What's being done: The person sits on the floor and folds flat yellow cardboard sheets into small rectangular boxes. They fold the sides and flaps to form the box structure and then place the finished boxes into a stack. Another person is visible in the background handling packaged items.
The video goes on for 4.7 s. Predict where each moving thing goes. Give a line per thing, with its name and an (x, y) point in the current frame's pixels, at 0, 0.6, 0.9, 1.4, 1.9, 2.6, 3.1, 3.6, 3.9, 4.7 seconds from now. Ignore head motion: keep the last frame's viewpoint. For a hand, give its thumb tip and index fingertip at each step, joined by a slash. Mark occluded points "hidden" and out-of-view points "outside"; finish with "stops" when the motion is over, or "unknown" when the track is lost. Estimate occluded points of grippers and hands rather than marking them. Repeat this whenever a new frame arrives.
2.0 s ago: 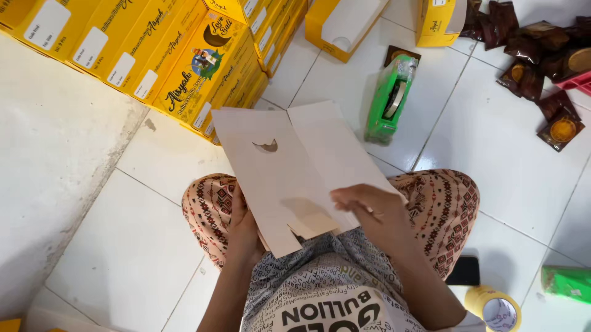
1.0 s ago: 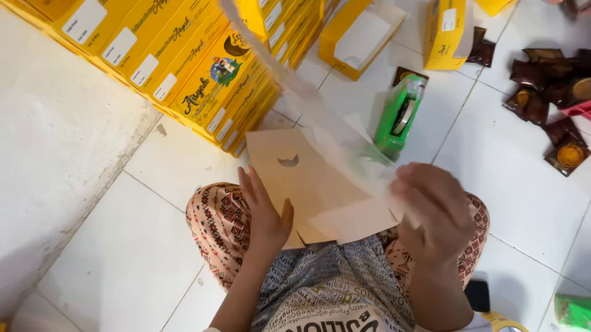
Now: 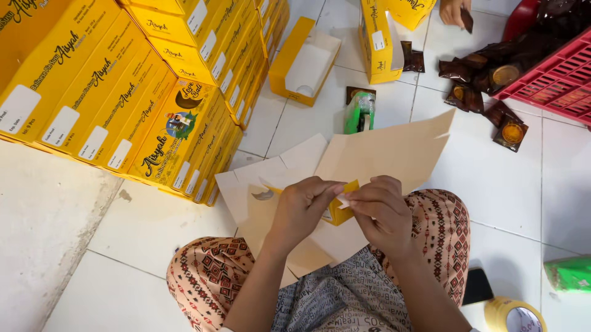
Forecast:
yellow cardboard box blank: (360, 171) (343, 152) (348, 121) (301, 158) (317, 174) (307, 175) (318, 188) (312, 191) (313, 193) (301, 196)
left hand: (340, 192)/(345, 194) (329, 189)/(327, 202) (353, 200)/(351, 200) (343, 188)/(337, 178) (341, 186)/(340, 183) (330, 181)/(326, 172) (317, 188)/(338, 170) (337, 185)/(335, 172) (338, 188)/(335, 177) (352, 196)/(348, 189)
right hand: (349, 207)/(350, 213) (365, 182)/(372, 160) (361, 177)/(381, 153) (336, 211)/(330, 214) (348, 172)/(349, 169) (346, 207)/(335, 181) (328, 197)/(337, 173) (350, 179)/(352, 177) (348, 188)/(347, 184) (363, 192)/(355, 191)

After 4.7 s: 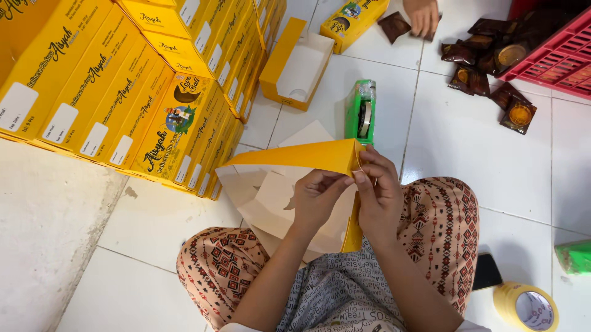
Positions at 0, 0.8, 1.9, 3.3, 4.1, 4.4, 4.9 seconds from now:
yellow cardboard box blank: (300, 184) (296, 189) (303, 156) (326, 154) (330, 159) (328, 155) (283, 179)
left hand: (352, 183)/(348, 176) (341, 192)/(341, 175) (332, 175)/(326, 161) (317, 175)/(329, 173) (330, 185)/(339, 184) (335, 180)/(335, 171) (327, 189)/(333, 164)
right hand: (362, 177)/(355, 178) (351, 195)/(351, 186) (346, 191)/(335, 173) (343, 182)/(344, 180) (339, 191)/(340, 195) (346, 175)/(339, 173) (324, 183)/(328, 174)

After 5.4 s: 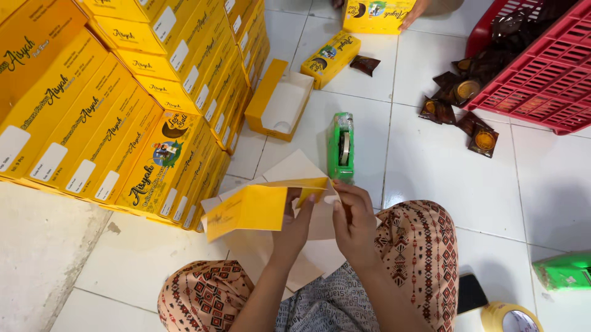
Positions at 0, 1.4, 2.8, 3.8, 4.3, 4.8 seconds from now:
yellow cardboard box blank: (277, 203) (301, 189) (284, 208) (285, 215) (342, 116) (395, 124)
yellow cardboard box blank: (305, 249) (305, 249) (305, 249) (305, 249) (305, 249) (287, 213)
left hand: (314, 199)/(312, 191) (312, 221)/(330, 212) (314, 236)/(317, 213) (316, 237)/(316, 238) (303, 256)/(310, 244) (294, 285)/(301, 280)
right hand: (340, 207)/(336, 204) (346, 198)/(356, 168) (316, 225)/(313, 231) (322, 236)/(317, 237) (388, 147)/(387, 149) (358, 147)/(354, 134)

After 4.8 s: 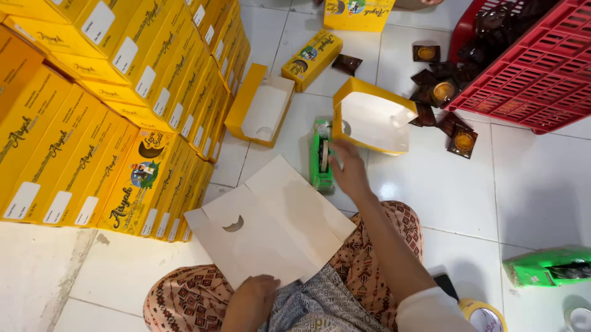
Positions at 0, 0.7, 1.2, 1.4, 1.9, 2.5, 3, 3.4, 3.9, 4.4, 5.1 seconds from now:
yellow cardboard box blank: (268, 226) (244, 280) (178, 309) (211, 291) (211, 313) (209, 255) (255, 232) (262, 239) (248, 235) (264, 240) (254, 272)
left hand: (274, 296)/(281, 291) (257, 279)/(221, 259) (253, 299)/(229, 290) (222, 266)/(211, 267) (257, 294)/(259, 275) (264, 245)/(252, 223) (291, 222)/(302, 218) (280, 226)/(294, 231) (275, 227)/(279, 221) (276, 256)/(289, 221) (286, 250)/(292, 254)
right hand: (333, 163)/(329, 150) (285, 273)/(290, 270) (272, 274)/(263, 284) (262, 278)/(248, 288) (260, 271)/(255, 281) (283, 267)/(273, 260) (304, 223)/(301, 220) (305, 229)/(301, 228) (299, 239)/(281, 226) (293, 244)/(295, 234) (302, 248)/(297, 239)

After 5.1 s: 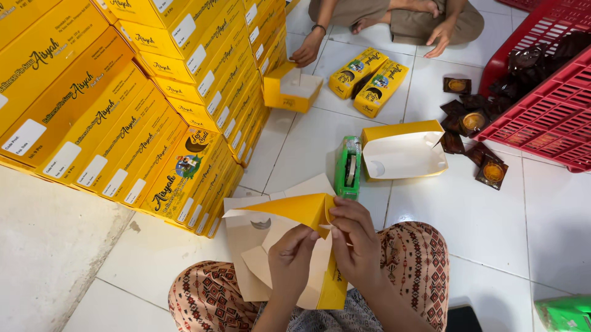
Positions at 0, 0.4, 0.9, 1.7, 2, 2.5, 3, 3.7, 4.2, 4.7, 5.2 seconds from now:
yellow cardboard box blank: (300, 235) (289, 208) (305, 171) (318, 217) (317, 218) (292, 205) (298, 233) (298, 245) (305, 209) (314, 211) (317, 210)
left hand: (317, 239)/(321, 244) (326, 221)/(320, 207) (316, 210)/(315, 189) (312, 208)/(304, 210) (311, 208)/(299, 210) (299, 216)/(302, 204) (294, 214)/(296, 214) (273, 205)/(269, 200) (303, 213)/(285, 184) (301, 215)/(307, 219) (307, 215)/(312, 223)
right hand: (335, 234)/(331, 227) (331, 240)/(326, 217) (322, 236)/(345, 194) (346, 228)/(346, 218) (344, 226)/(340, 220) (314, 219)/(315, 196) (309, 210)/(324, 221) (329, 219)/(328, 224) (303, 239)/(323, 215) (317, 225)/(312, 226) (311, 226)/(308, 227)

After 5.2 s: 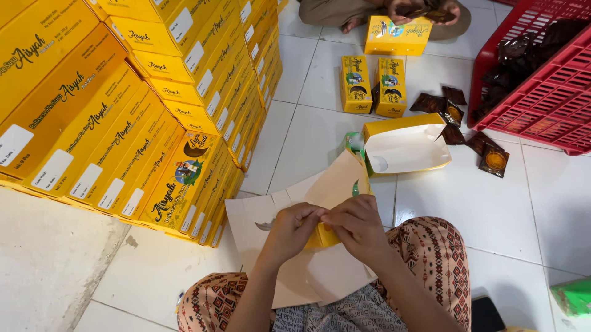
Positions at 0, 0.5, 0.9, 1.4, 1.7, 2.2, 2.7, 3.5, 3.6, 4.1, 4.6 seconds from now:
yellow cardboard box blank: (332, 207) (303, 176) (304, 178) (280, 198) (285, 225) (281, 234) (306, 194) (297, 211) (302, 210) (299, 214) (296, 214)
left hand: (322, 214)/(328, 222) (306, 203)/(306, 199) (333, 227)/(339, 222) (299, 197)/(293, 188) (307, 231)/(317, 217) (276, 245)/(286, 242) (322, 233)/(319, 216) (321, 240)/(321, 234) (326, 243)/(328, 241) (332, 235)/(325, 207) (330, 233)/(339, 219)
right hand: (328, 225)/(325, 227) (345, 214)/(345, 204) (337, 206)/(350, 199) (331, 225)/(330, 223) (345, 211)/(341, 200) (339, 209)/(337, 201) (341, 213)/(348, 196) (346, 211)/(348, 206) (349, 209)/(353, 204) (337, 230)/(334, 225) (337, 229)/(332, 228)

